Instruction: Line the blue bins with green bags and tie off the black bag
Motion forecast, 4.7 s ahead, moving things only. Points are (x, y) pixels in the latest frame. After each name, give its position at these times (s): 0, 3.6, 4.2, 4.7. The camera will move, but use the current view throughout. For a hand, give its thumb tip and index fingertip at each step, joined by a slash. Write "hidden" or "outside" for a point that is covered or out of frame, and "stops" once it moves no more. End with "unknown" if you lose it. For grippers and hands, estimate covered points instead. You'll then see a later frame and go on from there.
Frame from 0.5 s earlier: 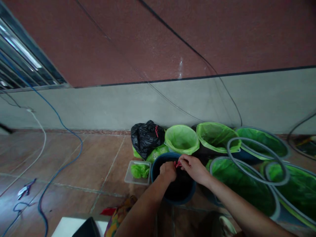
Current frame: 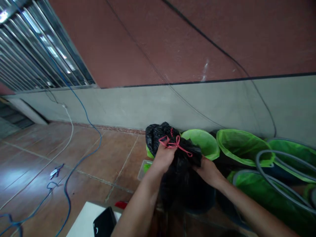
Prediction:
small black bag with red drawstring: (179, 170) (213, 179) stops
green plastic bin liner: (147, 167) (205, 174) (273, 209) (284, 211)
right hand: (189, 163)/(187, 154) (291, 160)/(290, 156) (201, 174)/(195, 164) (206, 166)/(205, 168)

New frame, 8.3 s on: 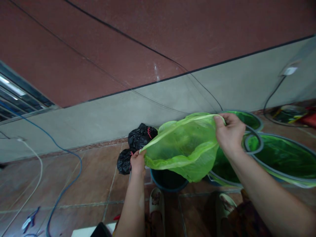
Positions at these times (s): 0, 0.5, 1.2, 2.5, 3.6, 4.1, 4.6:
green plastic bin liner: (184, 147) (182, 150) (184, 171) (182, 159) (172, 167) (168, 167) (167, 173)
left hand: (147, 150)/(146, 150) (145, 148)/(144, 146) (166, 151)/(170, 146) (146, 153)/(146, 145) (149, 176)/(152, 175) (152, 170)/(154, 173) unknown
right hand: (216, 117)/(215, 118) (215, 121)/(214, 117) (175, 150)/(169, 146) (203, 124)/(198, 121) (188, 158)/(186, 156) unknown

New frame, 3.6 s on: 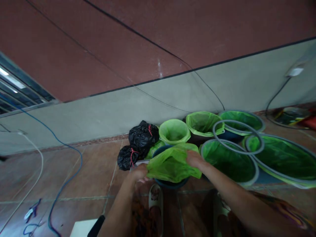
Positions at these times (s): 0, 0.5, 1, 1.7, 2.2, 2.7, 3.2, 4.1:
green plastic bin liner: (173, 165) (168, 165) (167, 170) (171, 165) (171, 165) (170, 163) stops

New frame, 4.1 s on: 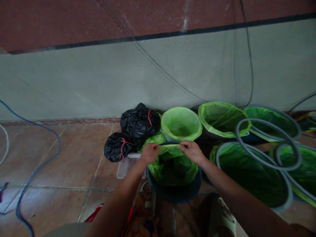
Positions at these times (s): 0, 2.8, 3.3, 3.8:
green plastic bin liner: (173, 166) (172, 170) (175, 170) (176, 174)
left hand: (160, 148)/(159, 154) (143, 165)/(143, 162) (161, 191)/(161, 185) (155, 203)/(160, 198)
right hand: (178, 146)/(179, 150) (208, 168)/(204, 167) (205, 169)/(204, 173) (211, 182)/(210, 182)

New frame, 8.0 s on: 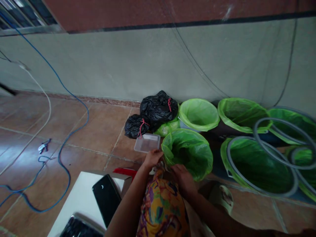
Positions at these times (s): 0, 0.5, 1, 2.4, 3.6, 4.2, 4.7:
left hand: (162, 154)/(163, 156) (165, 151)/(162, 146) unknown
right hand: (172, 172)/(169, 172) (175, 174)/(172, 170) (178, 134)/(175, 130) (192, 130)/(191, 131) unknown

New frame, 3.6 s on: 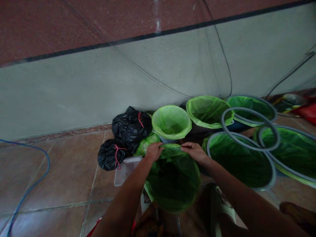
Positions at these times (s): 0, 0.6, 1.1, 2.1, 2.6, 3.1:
green plastic bin liner: (173, 178) (172, 178) (174, 180) (172, 176) (165, 170) (170, 164)
round blue bin: (173, 180) (173, 180) (173, 180) (173, 180) (165, 172) (170, 167)
left hand: (164, 148)/(164, 146) (158, 151)/(160, 145) (181, 148)/(183, 148) (169, 146)/(170, 144) (150, 148)/(149, 145) (148, 152)/(146, 150)

